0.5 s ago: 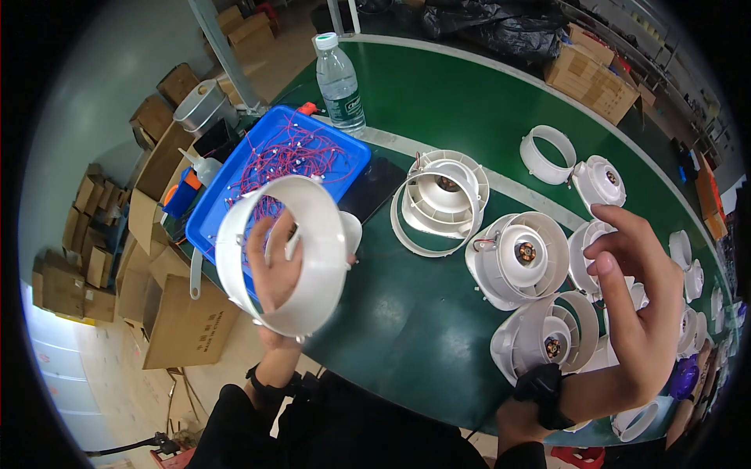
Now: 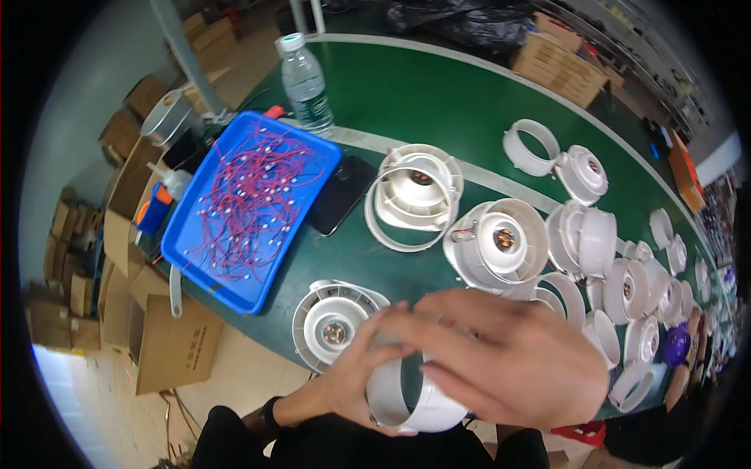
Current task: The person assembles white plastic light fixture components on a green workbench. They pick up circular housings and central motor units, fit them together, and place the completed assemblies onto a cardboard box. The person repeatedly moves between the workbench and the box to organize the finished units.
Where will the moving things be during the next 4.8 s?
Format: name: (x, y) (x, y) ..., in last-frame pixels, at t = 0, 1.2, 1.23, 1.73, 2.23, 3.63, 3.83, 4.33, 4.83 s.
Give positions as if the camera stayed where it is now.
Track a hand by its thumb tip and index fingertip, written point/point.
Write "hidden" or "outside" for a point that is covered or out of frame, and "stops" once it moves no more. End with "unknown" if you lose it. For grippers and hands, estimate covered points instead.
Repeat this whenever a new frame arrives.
white plastic ring housing: (417, 389) (432, 344) (432, 344) (432, 344) (432, 344) (450, 325) (447, 321) (474, 332) (485, 308)
white motor unit base: (337, 328) (334, 310) (338, 310) (319, 294) (328, 309) (355, 328) (356, 324) (357, 327) (365, 327)
left hand: (411, 420)/(412, 343) (352, 349)/(316, 281) (355, 349)/(311, 282) (300, 337)/(268, 281) (325, 354)/(286, 280) (287, 288)/(318, 287) (291, 284)/(315, 281) (302, 282)/(321, 281) (323, 293)/(330, 294)
right hand: (443, 370)/(401, 321) (381, 379)/(372, 344) (378, 373)/(371, 338) (360, 393)/(352, 372) (396, 400)/(402, 373) (451, 373)/(448, 345) (459, 369)/(448, 343) (442, 371)/(449, 348) (511, 365)/(502, 345)

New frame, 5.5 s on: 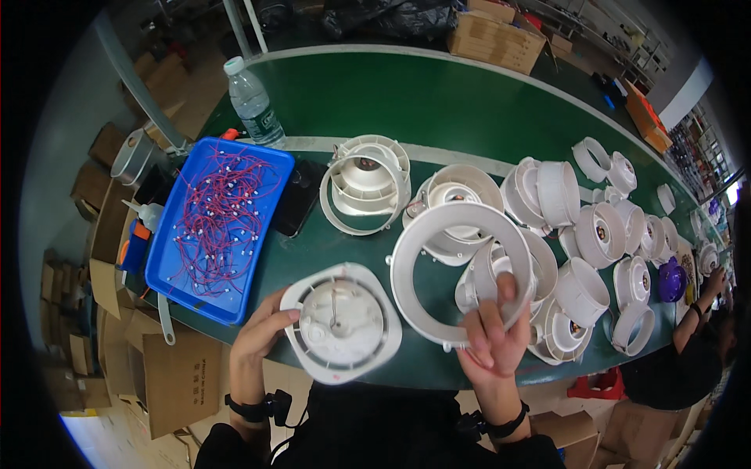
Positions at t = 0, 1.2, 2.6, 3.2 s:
white plastic ring housing: (461, 276) (460, 349) (357, 76) (357, 76)
white motor unit base: (341, 322) (407, 91) (422, 90) (422, 90)
white motor unit base: (370, 175) (370, 175) (369, 177) (374, 196)
left hand: (298, 309)/(311, 292) (401, 127)/(415, 99) (371, 183)/(387, 143) (363, 159)/(378, 154)
right hand: (530, 287)/(512, 294) (464, 392)/(461, 382) (456, 338)/(433, 329) (431, 272)/(406, 215)

